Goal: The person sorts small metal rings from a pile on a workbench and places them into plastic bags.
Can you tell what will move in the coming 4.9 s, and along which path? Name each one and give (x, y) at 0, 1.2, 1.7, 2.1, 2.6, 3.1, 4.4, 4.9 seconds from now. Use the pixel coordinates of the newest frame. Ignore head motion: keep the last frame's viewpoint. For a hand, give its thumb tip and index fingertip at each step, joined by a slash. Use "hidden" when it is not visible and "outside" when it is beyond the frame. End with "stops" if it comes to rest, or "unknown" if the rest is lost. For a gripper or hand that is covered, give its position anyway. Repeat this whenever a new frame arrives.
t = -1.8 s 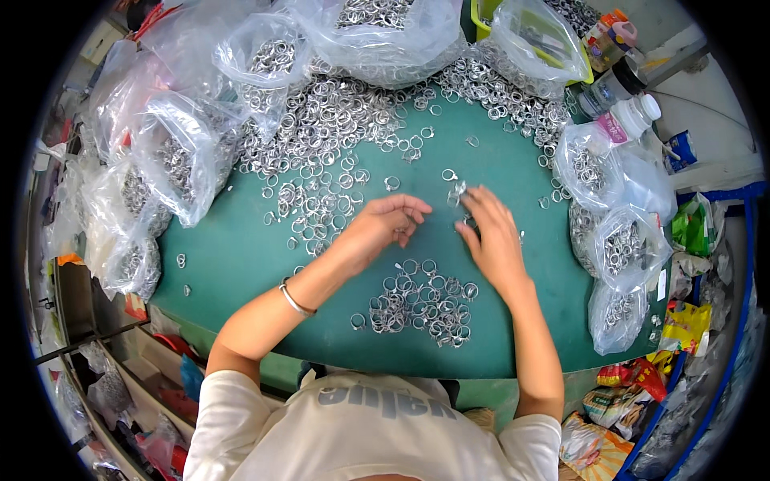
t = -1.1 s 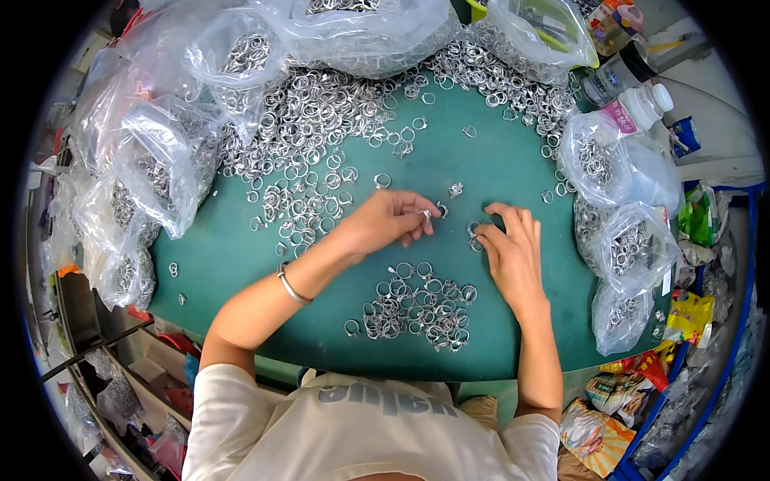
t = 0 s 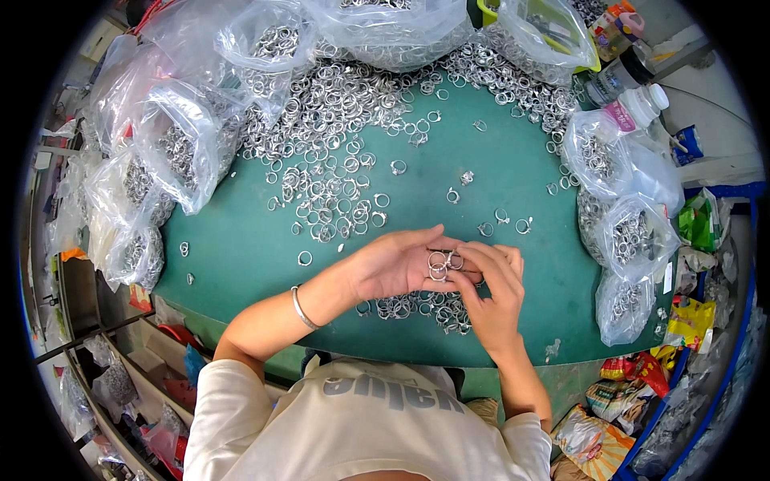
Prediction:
small bunch of silver rings: (443, 263) hidden hidden hidden (438, 214) hidden hidden hidden
silver ring: (480, 125) (480, 125) (480, 125) (484, 134) (484, 238) hidden hidden hidden
silver ring: hidden hidden hidden hidden hidden (457, 195) (453, 193) (462, 215)
left hand: (442, 234)/(472, 249) (457, 262)/(468, 273) (440, 214)/(450, 198) (467, 182)/(463, 174) (460, 217)/(464, 217) (448, 220)/(456, 229) (447, 202)/(451, 188) (457, 218)/(461, 214)
right hand: (454, 273)/(465, 248) (498, 294)/(503, 281) (539, 187)/(539, 174) (481, 139)/(484, 129) (484, 245)/(483, 233) (493, 245)/(496, 228) (496, 248)/(493, 231) (485, 256)/(486, 232)

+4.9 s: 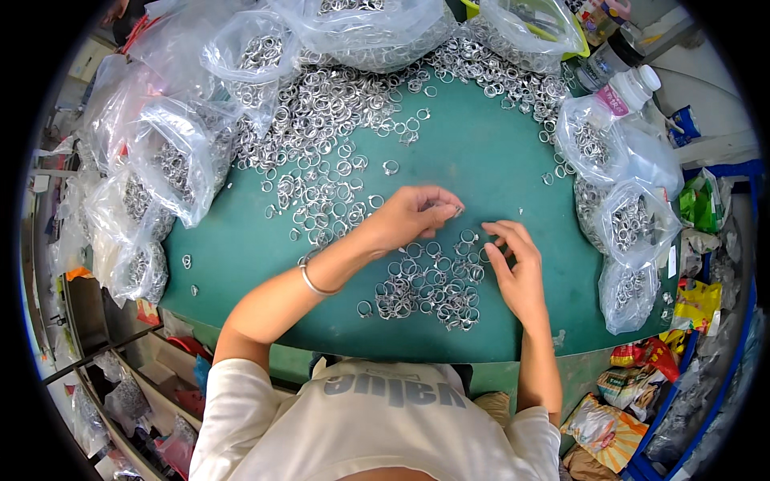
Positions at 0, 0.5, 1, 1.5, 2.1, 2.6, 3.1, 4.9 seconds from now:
small bunch of silver rings: hidden hidden hidden hidden (372, 299) (369, 307) (370, 324) (256, 238)
silver ring: (458, 210) (578, 272) (636, 284) hidden hidden hidden hidden hidden
left hand: (454, 214)/(458, 210) (441, 250)/(456, 248) (406, 244)/(422, 245) (388, 257)/(400, 249) (374, 280)/(392, 277) (373, 282)/(397, 280) (378, 307)/(397, 300) (221, 219)/(255, 185)
right hand: (484, 250)/(484, 226) (574, 278)/(586, 273) (630, 283)/(639, 277) (538, 273)/(541, 261) (467, 269)/(473, 260) (473, 269)/(475, 262) (501, 278)/(499, 273) (396, 325)/(384, 306)

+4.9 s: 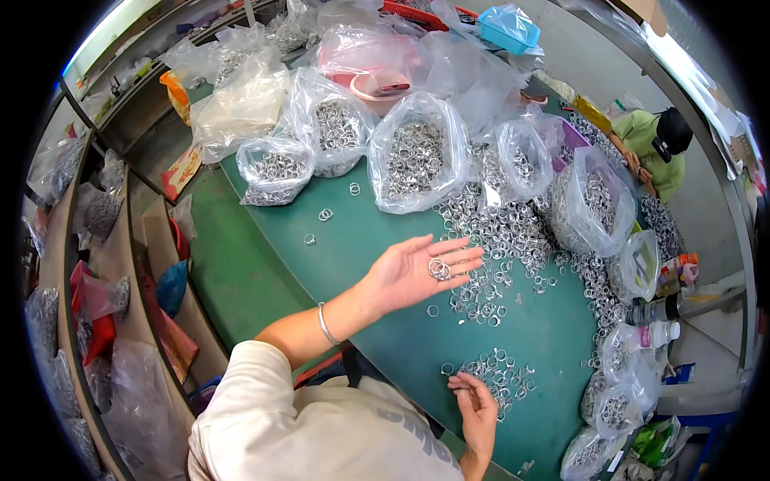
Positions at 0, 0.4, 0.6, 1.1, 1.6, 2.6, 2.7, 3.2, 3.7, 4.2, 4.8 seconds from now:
small bunch of silver rings: (439, 269) (432, 295) (366, 246) hidden hidden hidden hidden hidden hidden hidden hidden
bunch of silver rings: hidden hidden hidden hidden hidden (499, 381) (511, 388) (517, 401) stops
bunch of silver rings: hidden hidden hidden hidden hidden (464, 346) (464, 347) (474, 357) (469, 359) (478, 367) (483, 362)
left hand: (434, 235)/(468, 240) (437, 278)/(453, 267) (362, 226)/(370, 215) (291, 164)/(293, 150) (454, 384)/(482, 372) (461, 350)/(480, 338) (463, 349)/(478, 340) (460, 349)/(483, 347) (439, 364)/(463, 356) (457, 366)/(478, 361) (488, 401)/(510, 396)
right hand: (457, 393)/(458, 375) (448, 391)/(450, 373) (449, 390)/(449, 373) (515, 417)/(529, 402) (481, 412)/(512, 380) (505, 390)/(509, 383) (515, 393)/(520, 388) (546, 410)/(550, 405) (519, 427)/(528, 418) (527, 419)/(531, 418) (527, 420)/(529, 419)

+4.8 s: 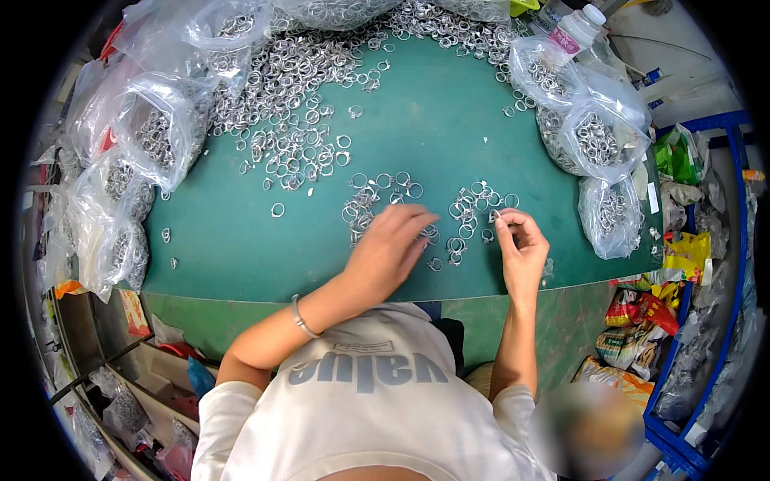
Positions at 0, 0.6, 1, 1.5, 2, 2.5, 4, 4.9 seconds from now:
bunch of silver rings: (474, 207) (474, 207) (474, 207) (474, 207) (474, 207) (474, 207) (468, 227) (479, 217)
silver ring: hidden hidden hidden (198, 246) (195, 222) (141, 238) hidden hidden
left hand: (421, 241)/(436, 217) (437, 233)/(451, 211) (398, 241)/(415, 230) (193, 248)/(196, 232) (190, 227)/(195, 208) (137, 241)/(138, 233) (364, 206)/(370, 187) (357, 212)/(361, 191)
right hand: (497, 222)/(500, 220) (475, 234)/(481, 229) (494, 211)/(503, 185) (492, 214)/(490, 192) (488, 209)/(490, 188) (482, 208)/(484, 194) (441, 256)/(452, 200) (421, 230)/(425, 219)

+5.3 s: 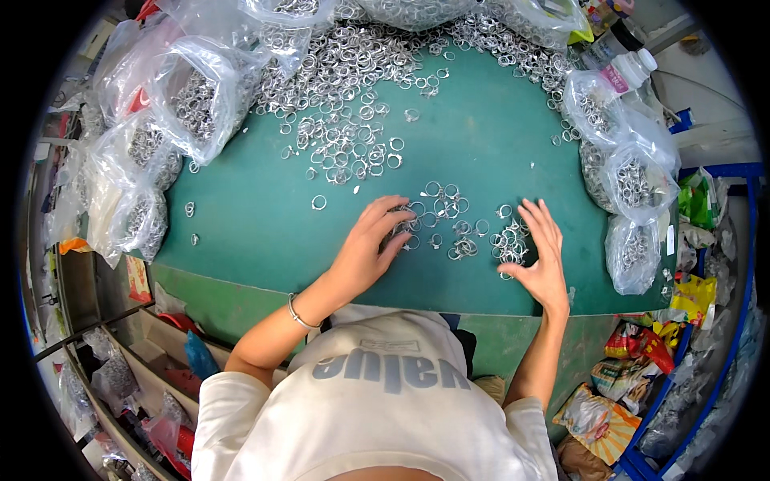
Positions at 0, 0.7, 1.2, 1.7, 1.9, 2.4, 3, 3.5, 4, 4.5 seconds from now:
bunch of silver rings: (510, 242) (484, 254) (475, 247) (469, 265) (461, 286) (426, 317) (425, 332) (371, 164) hidden hidden
left hand: (403, 235)/(411, 212) (410, 276)/(421, 253) (414, 332)/(429, 314) (448, 280)/(475, 302) (442, 276)/(474, 295) (432, 287)/(461, 310) (440, 315)/(457, 329) (371, 123)/(397, 120) outside (366, 226)/(378, 196)
right hand: (492, 267)/(514, 208) (464, 273)/(481, 233) (460, 272)/(468, 229) (459, 279)/(463, 249) (453, 295)/(453, 271) (456, 338)/(451, 320) (502, 297)/(493, 287) (480, 252)/(475, 242) (464, 243)/(462, 235) (424, 229)/(438, 211)

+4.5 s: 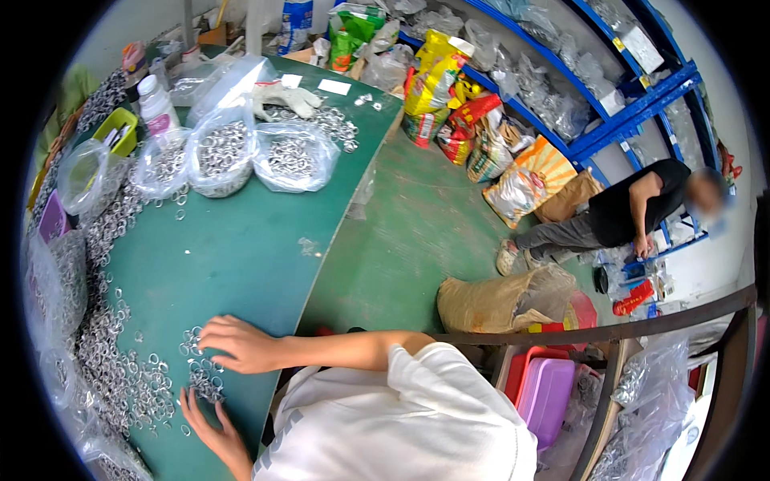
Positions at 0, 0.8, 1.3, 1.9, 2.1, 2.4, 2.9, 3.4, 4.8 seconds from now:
bunch of silver rings: (205, 376) (219, 374) (219, 371) (217, 380) (216, 382) (220, 383) (223, 378) (237, 377) (211, 414)
left hand: (211, 405)/(189, 389) (236, 390)/(214, 377) (237, 382)/(214, 366) (217, 398)/(202, 386) (225, 408)/(201, 392) (234, 411)/(213, 396) (252, 415)/(227, 403) (255, 389)/(224, 370) (191, 418)/(196, 390)
right hand: (217, 365)/(204, 350) (243, 351)/(217, 336) (241, 353)/(218, 344) (225, 352)/(201, 338) (253, 362)/(220, 344) (260, 375)/(217, 350) (258, 376)/(218, 358) (261, 382)/(221, 364) (210, 311)/(207, 314)

